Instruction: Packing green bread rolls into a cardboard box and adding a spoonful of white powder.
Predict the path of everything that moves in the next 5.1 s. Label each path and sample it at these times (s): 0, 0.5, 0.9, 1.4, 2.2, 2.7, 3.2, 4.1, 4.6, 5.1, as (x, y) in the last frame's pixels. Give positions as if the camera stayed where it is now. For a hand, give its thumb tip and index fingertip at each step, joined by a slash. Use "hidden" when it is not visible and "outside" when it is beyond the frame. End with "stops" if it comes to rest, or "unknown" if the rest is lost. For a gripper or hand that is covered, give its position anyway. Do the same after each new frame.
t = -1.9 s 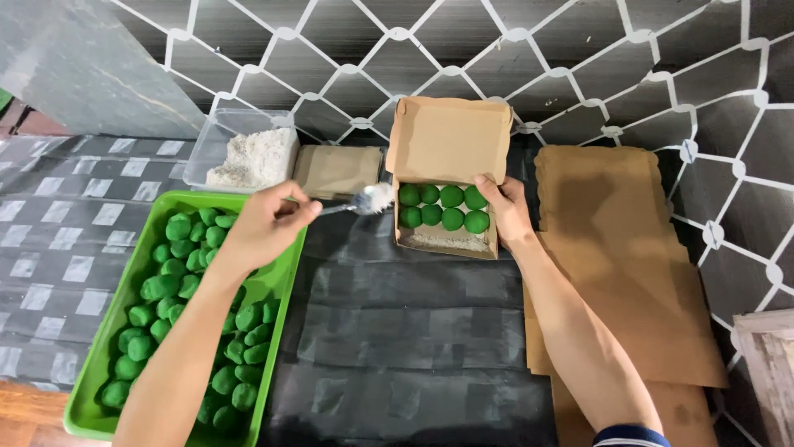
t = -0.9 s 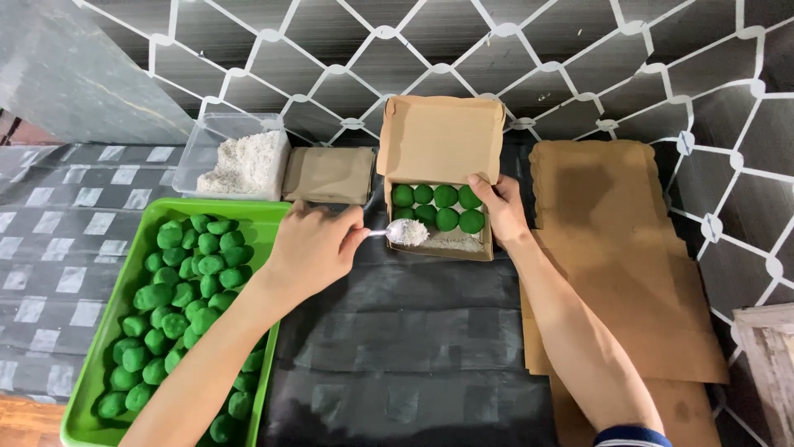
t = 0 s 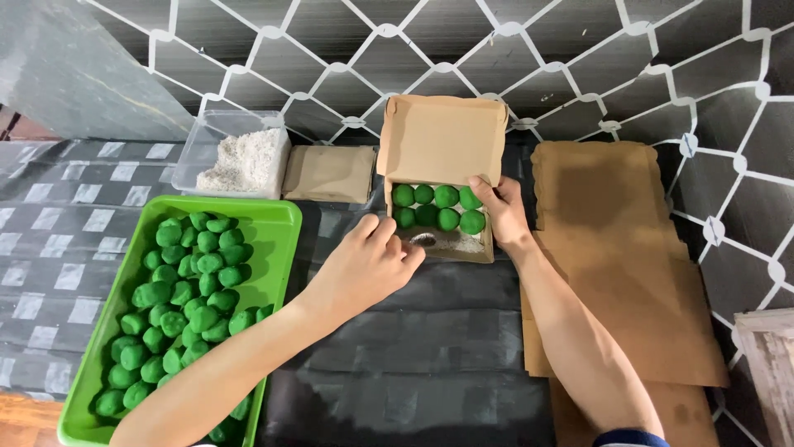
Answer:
metal spoon: (418, 241) (418, 240) (404, 230) (407, 232) (429, 236) (449, 242) (441, 245) (402, 229) stops
left hand: (393, 242)/(395, 258) (394, 240)/(396, 253) (384, 231)/(379, 246) (389, 232)/(387, 247) (403, 241)/(402, 255) (419, 243)/(420, 259) (412, 244)/(410, 258) (382, 231)/(385, 246) (385, 240)/(388, 262) (385, 249)/(384, 275)

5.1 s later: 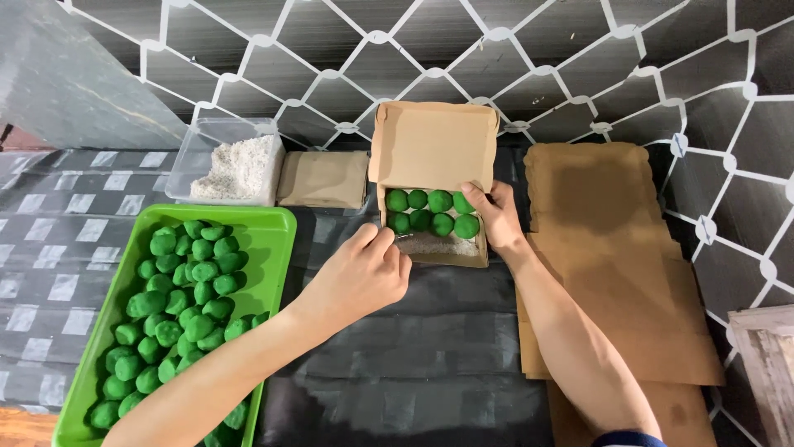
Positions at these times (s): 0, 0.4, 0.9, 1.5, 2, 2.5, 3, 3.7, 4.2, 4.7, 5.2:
metal spoon: (401, 237) (403, 237) (399, 236) (398, 236) (400, 232) (401, 243) (416, 246) (400, 244) (214, 146) (219, 186) (219, 186)
left hand: (379, 255)/(379, 280) (383, 254)/(383, 283) (380, 253)/(381, 281) (380, 253)/(380, 279) (371, 245)/(374, 270) (379, 255)/(378, 284) (405, 254)/(391, 284) (378, 250)/(370, 251) (187, 167)/(185, 170) (204, 185)/(173, 184) (366, 188)/(348, 159)
right hand: (455, 178)/(458, 192) (462, 179)/(465, 194) (464, 182)/(466, 194) (463, 181)/(464, 193) (460, 183)/(462, 197) (463, 182)/(464, 194) (462, 184)/(465, 197) (455, 183)/(459, 194) (458, 181)/(459, 189) (456, 178)/(458, 188) (459, 173)/(460, 174)

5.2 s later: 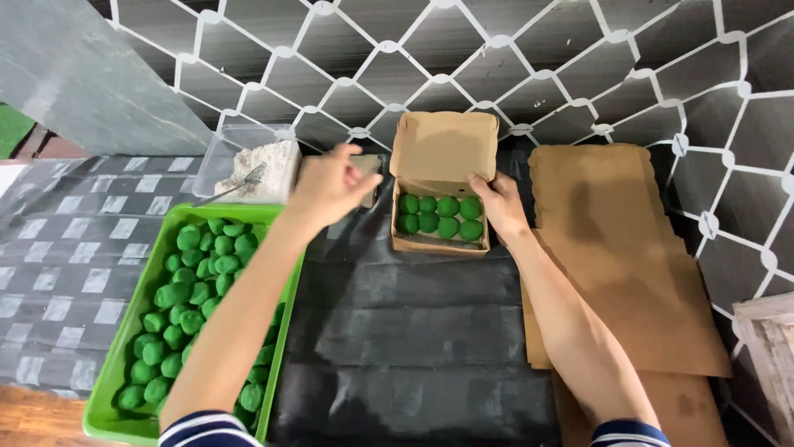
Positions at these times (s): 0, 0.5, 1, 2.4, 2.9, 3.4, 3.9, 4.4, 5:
left hand: (376, 184)/(360, 159) (400, 167)/(396, 166) (398, 179)/(392, 173) (396, 186)/(395, 176) (398, 203)/(399, 184) (393, 259)/(400, 176) (399, 247)/(403, 184) (396, 252)/(399, 193) (424, 247)/(402, 193)
right hand: (463, 171)/(465, 173) (483, 163)/(486, 167) (493, 174)/(494, 168) (490, 185)/(490, 186) (486, 213)/(468, 179) (503, 243)/(481, 175) (492, 250)/(470, 184) (489, 249)/(469, 189) (475, 248)/(471, 201)

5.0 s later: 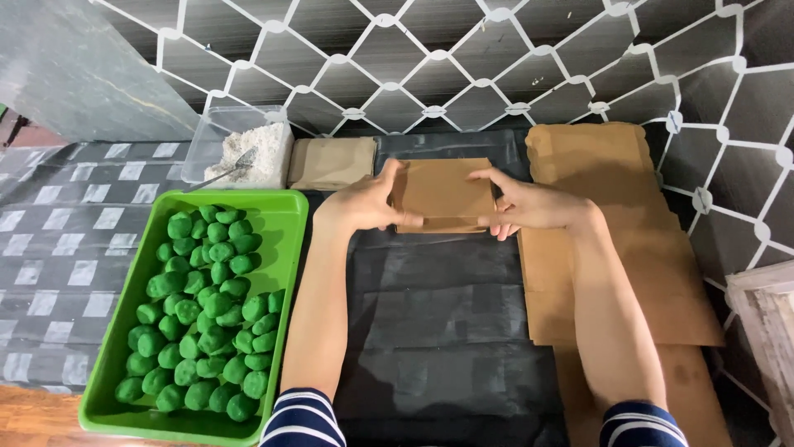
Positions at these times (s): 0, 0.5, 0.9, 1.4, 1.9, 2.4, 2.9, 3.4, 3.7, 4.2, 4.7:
brown cardboard box with hinged lid: (443, 195) (442, 195) (442, 194) (444, 195) (442, 186) (470, 146) (406, 123) (57, 127) (95, 145) (142, 153) (162, 143)
left hand: (427, 227)/(402, 174) (412, 180)/(390, 184) (371, 152)/(358, 167) (429, 195)/(392, 164) (410, 181)/(393, 155) (458, 128)/(421, 159) (409, 115)/(388, 141) (48, 131)/(66, 151) (94, 144)/(104, 156) (135, 146)/(137, 163) (155, 142)/(156, 155)
right hand: (478, 227)/(472, 180) (481, 208)/(490, 187) (499, 159)/(494, 152) (472, 174)/(488, 166) (478, 171)/(490, 150) (514, 134)/(535, 112) (505, 130)/(498, 115) (468, 166)/(458, 161) (468, 175)/(462, 164) stops

